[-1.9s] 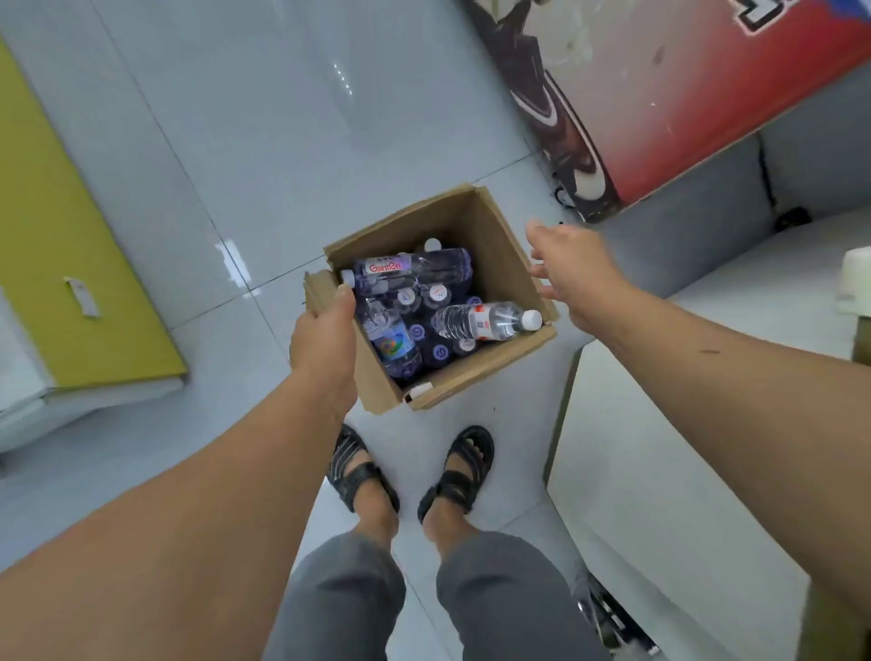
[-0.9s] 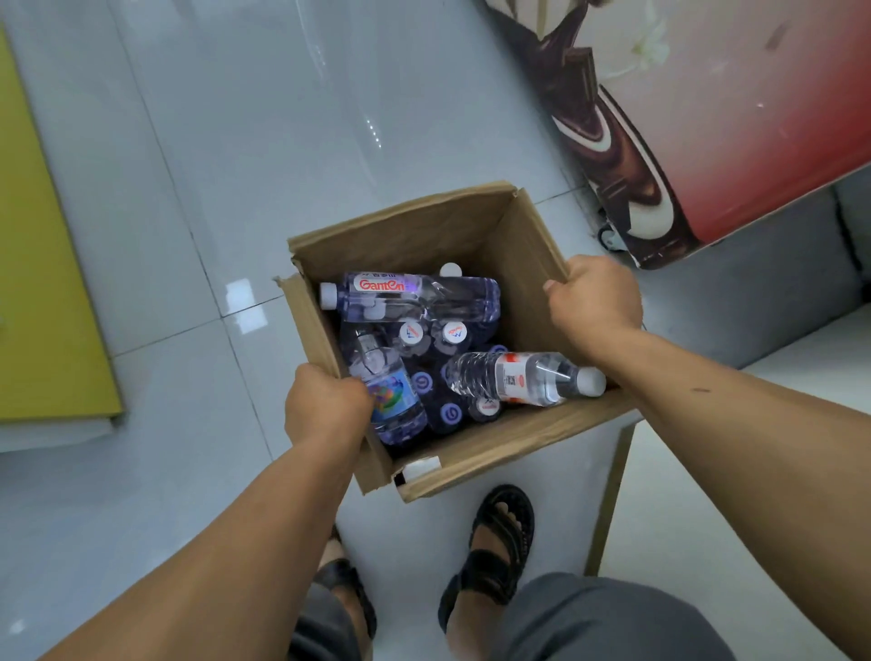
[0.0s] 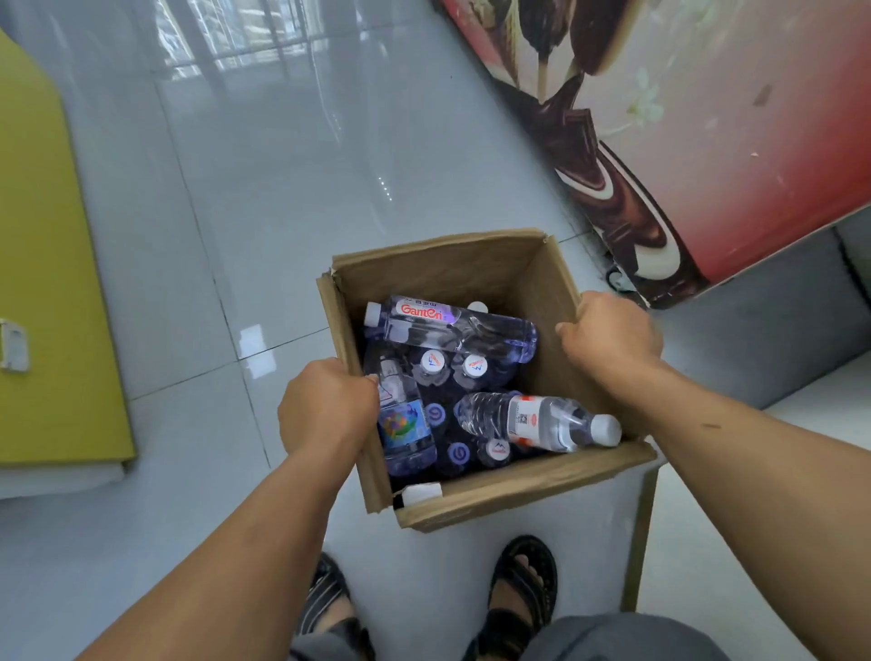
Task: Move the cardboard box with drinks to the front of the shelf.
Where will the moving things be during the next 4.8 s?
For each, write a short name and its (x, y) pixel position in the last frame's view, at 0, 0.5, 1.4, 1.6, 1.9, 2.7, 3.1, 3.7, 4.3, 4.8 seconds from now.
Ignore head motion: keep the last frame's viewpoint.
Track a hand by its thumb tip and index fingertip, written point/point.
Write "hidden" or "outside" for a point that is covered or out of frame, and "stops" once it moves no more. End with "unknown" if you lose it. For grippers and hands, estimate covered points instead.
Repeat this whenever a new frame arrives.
open cardboard box: (479, 379) (486, 381) hidden hidden hidden hidden hidden hidden outside outside

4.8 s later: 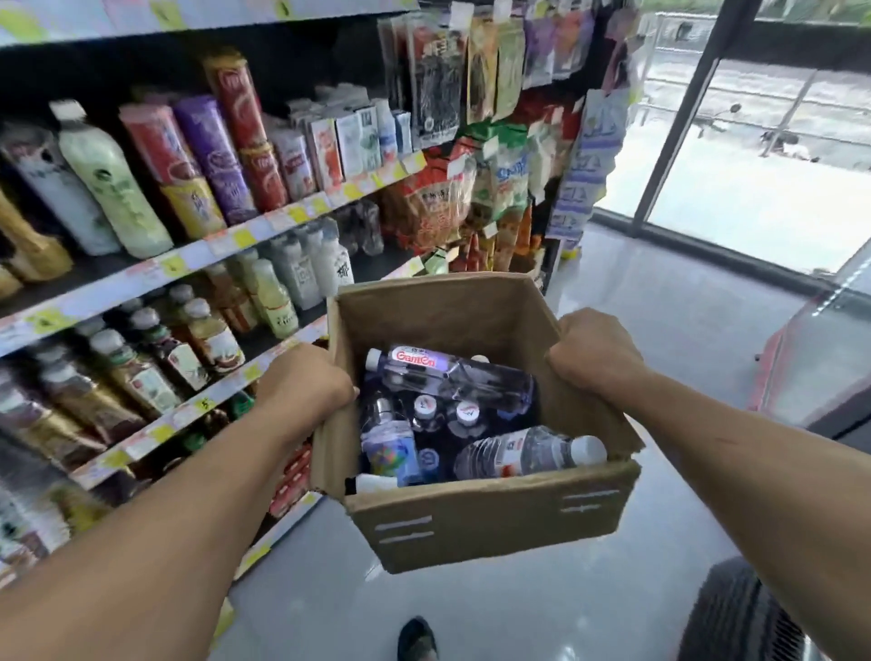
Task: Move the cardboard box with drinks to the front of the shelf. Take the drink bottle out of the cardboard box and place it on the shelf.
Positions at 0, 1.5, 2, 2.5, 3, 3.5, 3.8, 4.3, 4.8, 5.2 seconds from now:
open cardboard box: (474, 420) (423, 437) (417, 447) stops
Wahaha water bottle with red and white label: (525, 455) (525, 455) (525, 455) (525, 455) (433, 430) (429, 438) (430, 438) (426, 441) (414, 399) (389, 273)
left hand: (353, 388)/(328, 390) (380, 465)/(380, 471) (379, 471)/(379, 477) (377, 464)/(365, 470) (376, 447)/(356, 451) (376, 438)/(363, 440) (385, 445)/(375, 447) (389, 446)/(379, 447) (380, 413)/(373, 412) (370, 247)/(359, 255)
right hand: (555, 355)/(548, 351) (439, 394)/(443, 394) (432, 407)/(435, 407) (428, 409)/(432, 402) (447, 438)/(441, 431) (455, 449)/(441, 440) (451, 450)/(439, 441) (431, 462)/(416, 444) (408, 407)/(403, 396) (386, 237)/(389, 239)

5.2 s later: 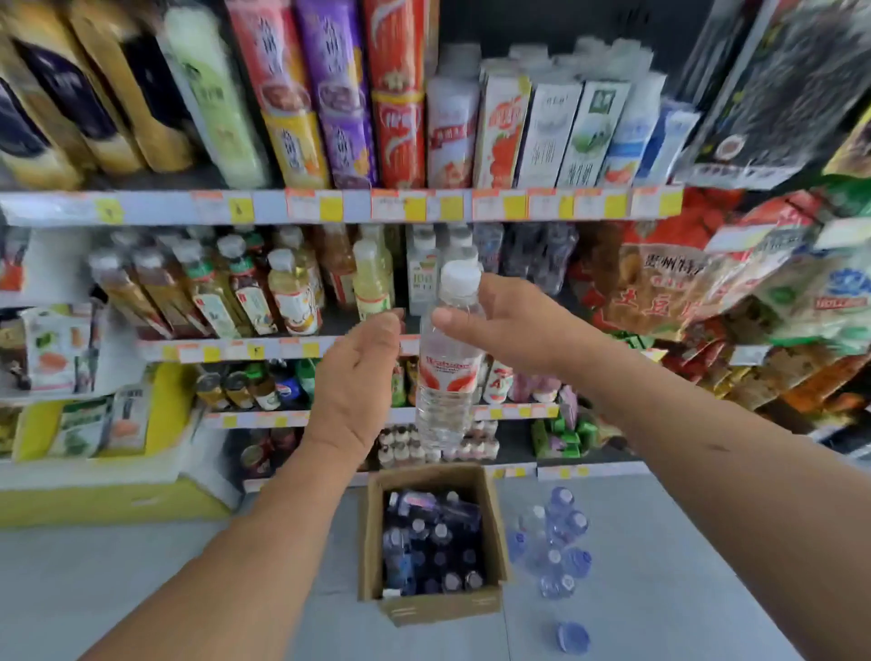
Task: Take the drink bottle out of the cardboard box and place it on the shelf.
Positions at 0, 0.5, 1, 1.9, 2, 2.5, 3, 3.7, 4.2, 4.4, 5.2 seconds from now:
Wahaha water bottle with red and white label: (450, 357) hidden hidden outside outside outside outside outside outside outside outside
left hand: (393, 317)/(406, 311) outside unknown

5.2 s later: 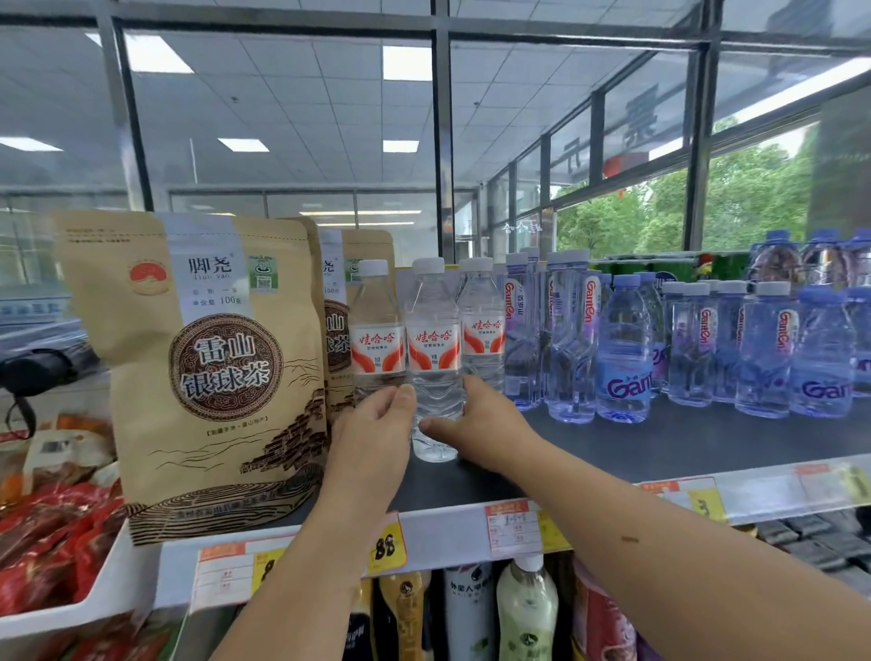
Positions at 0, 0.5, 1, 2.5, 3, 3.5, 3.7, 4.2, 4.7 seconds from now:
tall Ganten water bottle with white cap: hidden hidden outside outside outside outside outside (828, 335) (575, 355)
left hand: (406, 381)/(422, 387) (524, 457)/(550, 453) outside outside outside outside (854, 477)/(849, 482) (710, 350)/(658, 355) (542, 328)/(517, 326)
right hand: (417, 421)/(442, 384) (547, 480)/(555, 434) outside outside outside outside outside (770, 340)/(774, 282) (554, 353)/(575, 319)

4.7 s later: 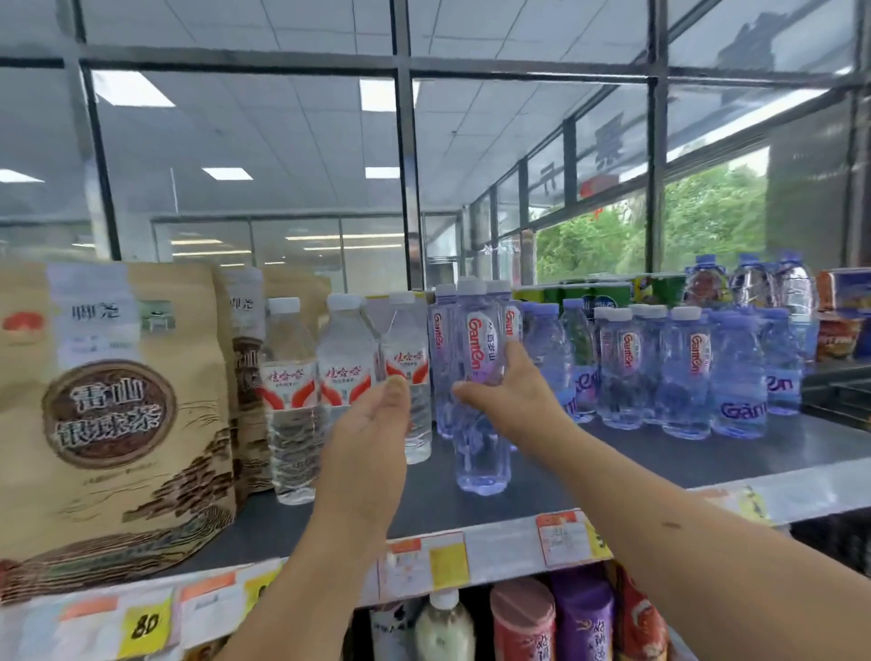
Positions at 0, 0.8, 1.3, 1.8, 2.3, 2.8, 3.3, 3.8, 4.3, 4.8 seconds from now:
tall Ganten water bottle with white cap: (478, 387) (460, 377) (452, 369) stops
left hand: (403, 370)/(410, 362) (417, 373)/(447, 385) (411, 386)/(436, 399) (448, 383)/(476, 406) outside outside outside outside outside outside
right hand: (460, 385)/(482, 351) (467, 435)/(491, 417) (466, 422)/(477, 424) (507, 437)/(537, 449) outside outside outside outside outside outside

